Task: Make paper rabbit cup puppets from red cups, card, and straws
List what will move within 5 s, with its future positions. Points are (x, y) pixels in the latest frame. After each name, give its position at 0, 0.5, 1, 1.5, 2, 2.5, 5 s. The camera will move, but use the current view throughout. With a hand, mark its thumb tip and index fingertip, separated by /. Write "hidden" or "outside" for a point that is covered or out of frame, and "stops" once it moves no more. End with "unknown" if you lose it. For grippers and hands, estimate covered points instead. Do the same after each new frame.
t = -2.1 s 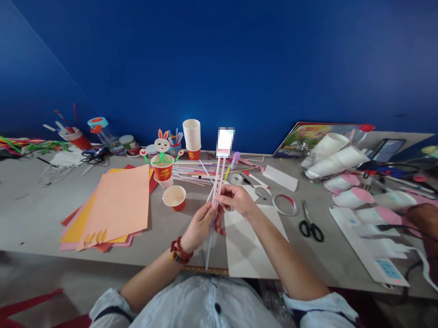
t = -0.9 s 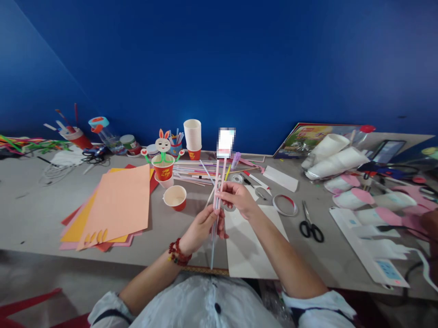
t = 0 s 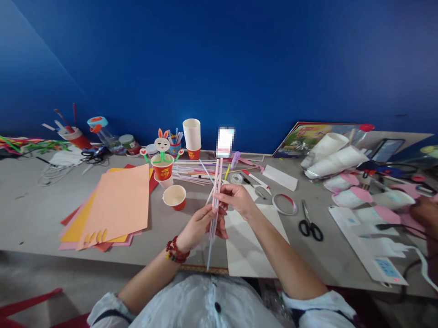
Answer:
left hand: (220, 208)/(224, 214) (219, 201)/(224, 203) (218, 200)/(223, 200) (219, 200)/(223, 202) (218, 199)/(223, 202) (220, 199)/(223, 202) (211, 194)/(214, 199)

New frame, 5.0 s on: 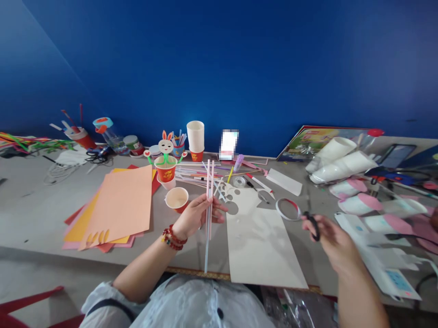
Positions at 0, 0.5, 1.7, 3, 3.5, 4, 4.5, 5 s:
bundle of striped plastic straws: (209, 212) (210, 217) (207, 220) (204, 224) (201, 236) (205, 229) (208, 231) (209, 223)
black-handled scissors: hidden (242, 219) (242, 217) (234, 211) (237, 211) (248, 220) (252, 227) (252, 227)
left hand: (214, 197)/(217, 203) (219, 207)/(222, 215) (219, 209)/(219, 217) (218, 208)/(217, 216) (217, 210)/(217, 218) (211, 201)/(214, 206) (212, 201)/(215, 207) (213, 198)/(216, 202)

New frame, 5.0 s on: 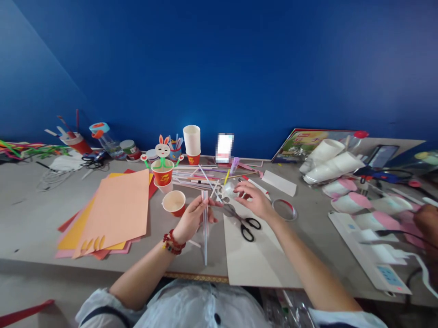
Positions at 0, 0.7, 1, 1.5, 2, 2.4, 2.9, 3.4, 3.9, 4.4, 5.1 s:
bundle of striped plastic straws: (205, 225) (204, 219) (204, 216) (206, 207) (207, 201) (208, 200) (208, 202) (203, 214) (202, 227) (204, 228) (208, 230)
small roll of clear tape: (230, 189) (224, 200) (226, 201) (227, 199) (226, 198) (225, 199) (226, 200) (224, 200) (225, 203) (226, 198) (223, 194)
left hand: (210, 200)/(213, 205) (209, 195)/(212, 201) (213, 195)/(215, 204) (211, 198)/(215, 204) (212, 202)/(216, 199) (213, 202)/(214, 203) (214, 203)/(211, 209) (215, 211)/(210, 216) (215, 206)/(213, 212) (216, 204)/(215, 212) (219, 205)/(221, 211)
right hand: (235, 197)/(234, 194) (229, 211)/(228, 207) (232, 214)/(229, 208) (230, 212)/(228, 206) (229, 212)/(227, 206) (227, 214)/(226, 207) (227, 215)/(227, 210) (227, 210)/(222, 205) (230, 210)/(225, 212) (230, 203)/(226, 205) (225, 197)/(222, 198)

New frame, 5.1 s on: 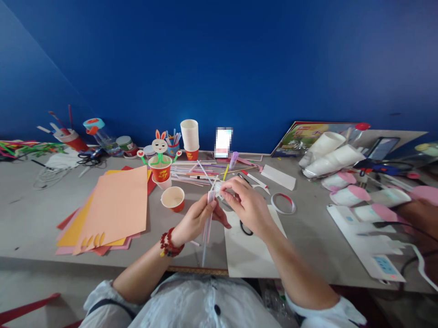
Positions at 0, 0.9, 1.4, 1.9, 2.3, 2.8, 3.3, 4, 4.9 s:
small roll of clear tape: (221, 190) (220, 189) (220, 191) (221, 191) (221, 192) (231, 209) (231, 209) (228, 202) (229, 204)
right hand: (224, 192)/(221, 193) (218, 193)/(217, 194) (217, 193)/(217, 195) (217, 196)/(217, 188) (215, 197)/(215, 190) (216, 206)/(220, 206) (214, 205)/(217, 204) (214, 205)/(213, 198) (214, 202)/(219, 203)

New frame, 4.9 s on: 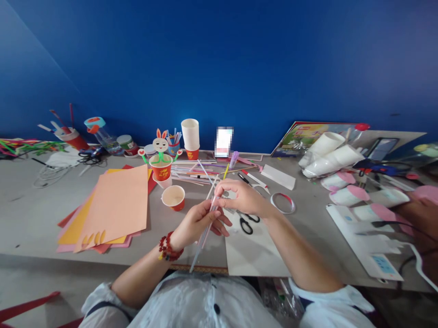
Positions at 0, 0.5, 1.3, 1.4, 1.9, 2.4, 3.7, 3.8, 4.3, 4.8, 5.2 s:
bundle of striped plastic straws: (205, 231) (203, 230) (205, 226) (205, 227) (204, 226) (207, 220) (209, 220) (209, 219) (207, 222) (205, 216) (206, 213)
small roll of clear tape: (229, 202) (228, 202) (229, 201) (229, 201) (229, 202) (227, 197) (213, 193) (212, 193) (212, 204) (220, 214) (221, 211)
left hand: (221, 210)/(223, 211) (221, 207)/(221, 211) (220, 211)/(218, 219) (220, 211)/(218, 219) (217, 208)/(216, 213) (218, 213)/(219, 221) (223, 214)/(222, 225) (223, 212)/(222, 223) (217, 207)/(215, 222) (213, 208)/(217, 207) (213, 206)/(218, 211)
right hand: (215, 201)/(219, 202) (214, 198)/(217, 199) (217, 202)/(218, 204) (216, 201)/(218, 203) (214, 200)/(218, 202) (222, 195)/(235, 208) (213, 192)/(216, 196) (213, 193)/(215, 197) (216, 213)/(222, 209) (214, 230)/(224, 226) (220, 222)/(224, 225)

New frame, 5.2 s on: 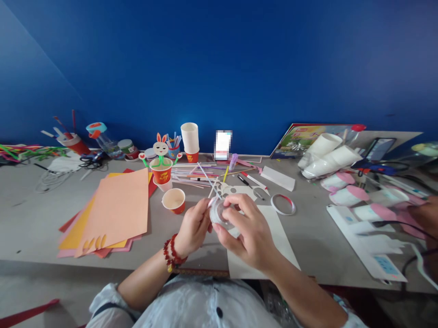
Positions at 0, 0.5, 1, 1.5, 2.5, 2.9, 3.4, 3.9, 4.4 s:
bundle of striped plastic straws: (206, 215) (205, 218) (205, 229) (209, 224) (206, 222) (206, 223) (207, 227) (205, 225) (205, 229)
small roll of clear tape: (221, 213) (220, 213) (215, 192) (211, 204) (220, 209) (222, 207) (225, 204) stops
left hand: (213, 208)/(219, 213) (215, 217)/(220, 205) (217, 198)/(218, 201) (210, 205)/(210, 198) (208, 202)/(213, 199) (209, 202)/(208, 202) stops
right hand: (220, 223)/(224, 226) (212, 223)/(220, 221) (207, 185)/(222, 203) (204, 212)/(212, 208) (217, 216)/(222, 216) (217, 212)/(225, 214) (224, 207)/(228, 211) stops

